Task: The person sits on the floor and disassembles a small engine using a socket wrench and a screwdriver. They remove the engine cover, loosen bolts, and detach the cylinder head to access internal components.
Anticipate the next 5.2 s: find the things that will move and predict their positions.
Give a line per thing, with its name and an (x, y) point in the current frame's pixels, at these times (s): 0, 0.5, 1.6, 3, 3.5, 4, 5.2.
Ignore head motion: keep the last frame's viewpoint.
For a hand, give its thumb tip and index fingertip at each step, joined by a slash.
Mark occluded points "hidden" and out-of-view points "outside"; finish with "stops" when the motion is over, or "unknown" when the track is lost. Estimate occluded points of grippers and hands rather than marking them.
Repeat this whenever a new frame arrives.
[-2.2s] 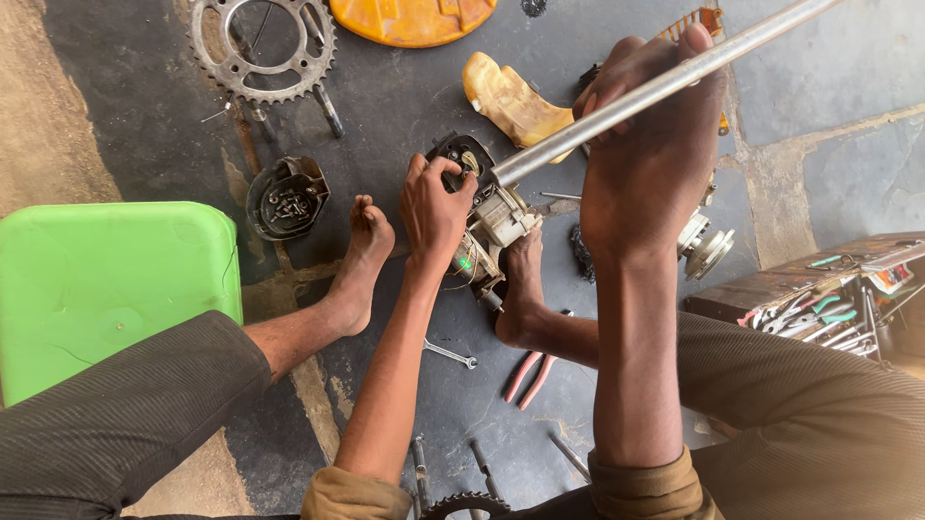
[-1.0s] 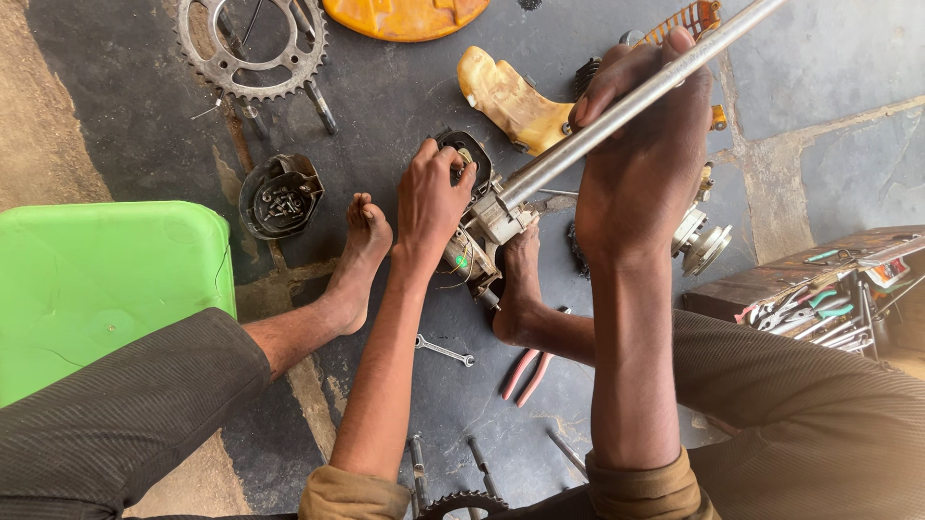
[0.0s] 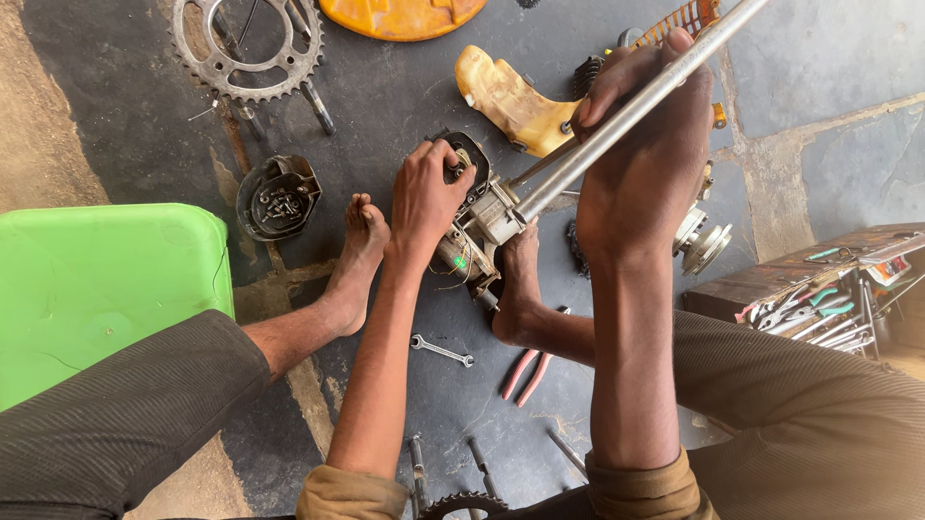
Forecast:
metal T-handle socket wrench: (630, 110) (639, 116) (538, 106) outside (901, 199) (834, 178) (812, 169)
left hand: (469, 166)/(448, 172) (460, 159)/(450, 166) (301, 219)/(291, 206) (476, 205)/(450, 123) (474, 203)/(455, 124) (477, 199)/(460, 127) (493, 199)/(467, 124)
right hand: (694, 53)/(626, 98) (702, 57)/(647, 78) (729, 60)/(671, 116) (923, 123)/(901, 162) outside outside outside/(907, 58)

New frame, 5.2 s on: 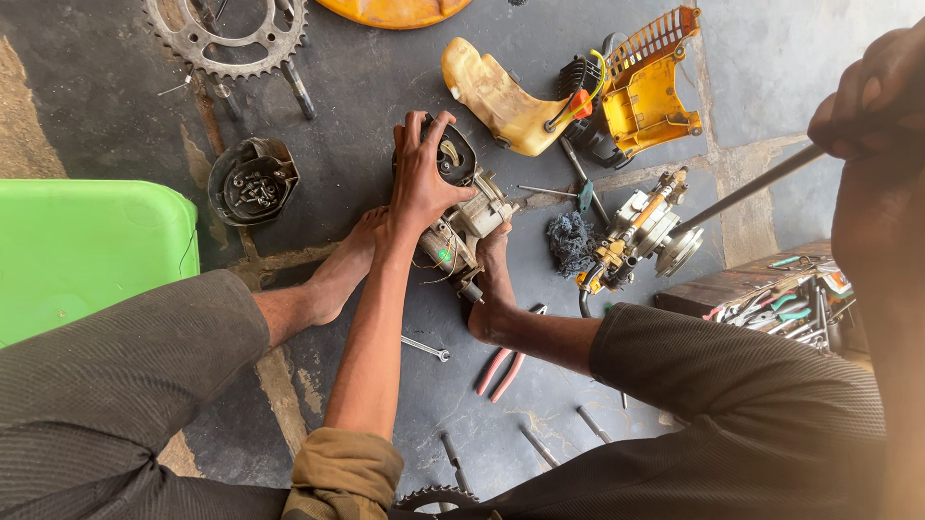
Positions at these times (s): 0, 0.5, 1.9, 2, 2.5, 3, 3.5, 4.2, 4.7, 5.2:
metal T-handle socket wrench: (788, 168) (492, 121) (535, 225) stops
small engine block: (462, 217) (444, 213) stops
black air filter housing: (452, 155) (433, 158) (453, 170) (453, 170) (453, 170) (452, 173) (446, 172) (433, 162) stops
left hand: (475, 194)/(452, 117) (398, 116)/(412, 104) (424, 135)/(453, 141) (420, 135)/(453, 144) (450, 146)/(461, 148) (461, 151)/(466, 149) (458, 154)/(457, 152) (449, 153)/(452, 152) (444, 158)/(443, 151) (441, 150)/(444, 150)
right hand: (923, 42)/(871, 75) (608, 88)/(596, 124) (583, 215)/(579, 238) (583, 215)/(578, 236) (562, 193)/(564, 200) (469, 183)/(463, 158) (455, 177)/(445, 153) (437, 176)/(421, 151) (435, 177)/(413, 152) (437, 175)/(421, 156)

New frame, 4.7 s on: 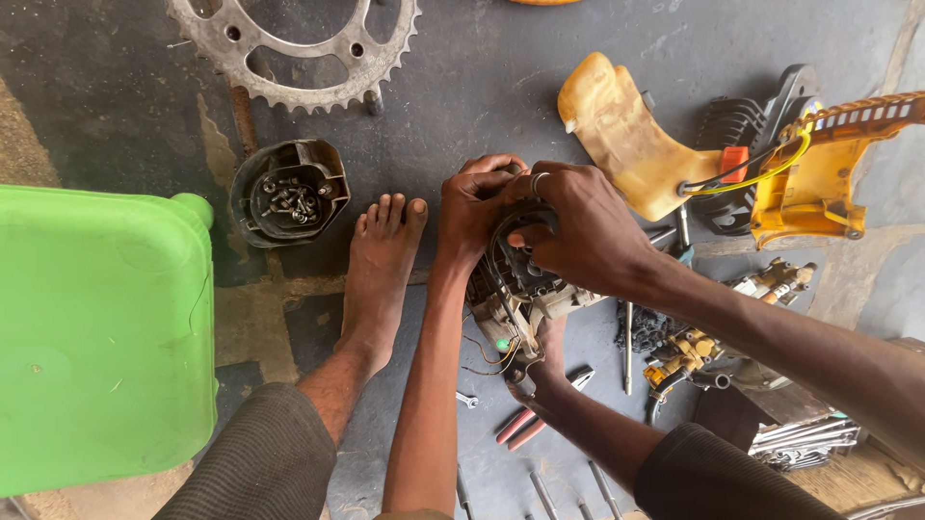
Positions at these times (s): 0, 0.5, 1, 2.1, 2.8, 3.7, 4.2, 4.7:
left hand: (530, 188)/(530, 175) (532, 185)/(532, 178) (515, 214)/(521, 203) (515, 198)/(531, 177) (525, 199)/(540, 178) (525, 203)/(539, 179) (519, 202)/(531, 184) (511, 203)/(528, 183)
right hand: (525, 240)/(504, 200) (528, 240)/(511, 204) (519, 237)/(508, 199) (536, 232)/(509, 197) (551, 228)/(518, 198) (551, 215)/(519, 187) (562, 271)/(568, 203) (573, 267)/(558, 207)

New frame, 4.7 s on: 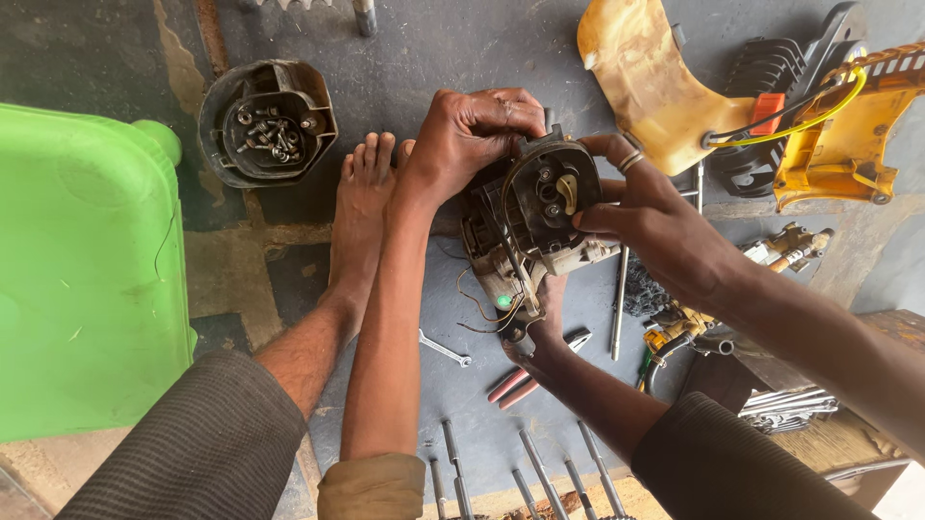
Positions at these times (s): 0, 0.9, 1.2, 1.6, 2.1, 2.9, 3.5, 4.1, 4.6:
black air filter housing: (556, 192) (561, 228) (686, 102) (695, 117) (566, 86) (258, 138) stops
small metal carburetor: hidden (540, 171) (540, 171) (540, 171) (540, 171) (540, 171) (537, 177) (553, 195) (743, 50)
left hand: (518, 150)/(538, 127) (517, 144)/(531, 135) (504, 144)/(527, 130) (500, 121)/(530, 91) (519, 101)/(491, 7) (255, 156)/(217, 139) (528, 220)/(516, 112) (535, 256)/(535, 120) (530, 226)/(487, 153)
right hand: (584, 222)/(569, 156) (594, 216)/(561, 173) (711, 134)/(706, 44) (706, 130)/(689, 55) (697, 79)/outside (607, 137)/(596, 95) (543, 198)/(525, 137) (549, 209)/(531, 168) (755, 72)/outside

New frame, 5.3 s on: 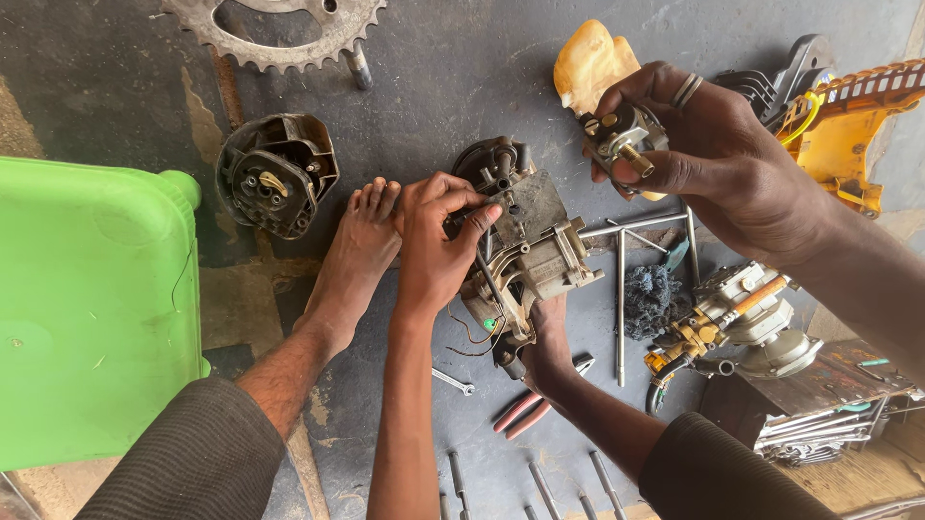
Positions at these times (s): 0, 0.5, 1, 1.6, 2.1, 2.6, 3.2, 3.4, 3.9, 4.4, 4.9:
small metal carburetor: (626, 140) (626, 143) (587, 164) (351, 180) (281, 197) (283, 189) (269, 184) (267, 186) stops
thin metal gasket plate: (529, 207) (533, 219) (505, 210) (399, 178) (311, 190) (312, 184) hidden hidden hidden hidden hidden
left hand: (505, 210)/(490, 206) (504, 219)/(494, 211) (478, 218)/(472, 205) (373, 186)/(372, 143) (287, 193)/(248, 207) (292, 185)/(265, 188) (275, 193)/(231, 184) (274, 194)/(243, 175) (402, 237)/(404, 179) (441, 249)/(424, 196) (442, 258)/(439, 249)
right hand: (645, 177)/(606, 108) (648, 176)/(613, 102) (581, 208)/(563, 133) (416, 213)/(378, 135) (494, 207)/(468, 144) (522, 154)/(511, 97) (547, 168)/(536, 110) (563, 170)/(552, 113) (572, 193)/(566, 147) (572, 222)/(568, 183) (575, 245)/(571, 191)

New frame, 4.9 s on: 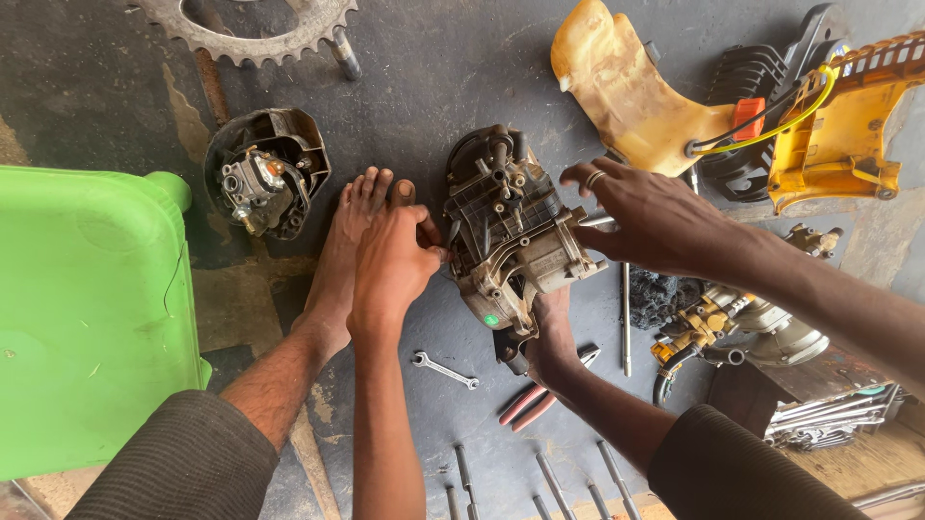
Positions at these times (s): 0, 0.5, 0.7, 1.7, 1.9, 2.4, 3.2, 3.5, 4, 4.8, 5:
small engine block: (517, 238) (517, 238) (517, 236) (496, 228) (508, 215) (507, 209) (490, 208) (496, 211) (497, 208) (488, 206) (490, 206)
left hand: (441, 252)/(438, 242) (447, 229)/(436, 189) (455, 221)/(446, 186) (438, 221)/(432, 189) (459, 238)/(440, 182) (463, 214)/(443, 176) (417, 214)/(397, 183) (438, 203)/(394, 153) (468, 197)/(402, 130) (467, 197)/(391, 148) (464, 192)/(402, 149)
right hand: (577, 235)/(572, 179) (564, 268)/(564, 195) (565, 268)/(561, 194) (528, 278)/(531, 175) (530, 284)/(556, 165) (531, 281)/(533, 194) (564, 200)/(547, 157) (559, 182)/(570, 123) (552, 149)/(556, 108) (523, 156)/(519, 111) (514, 180)/(520, 114)

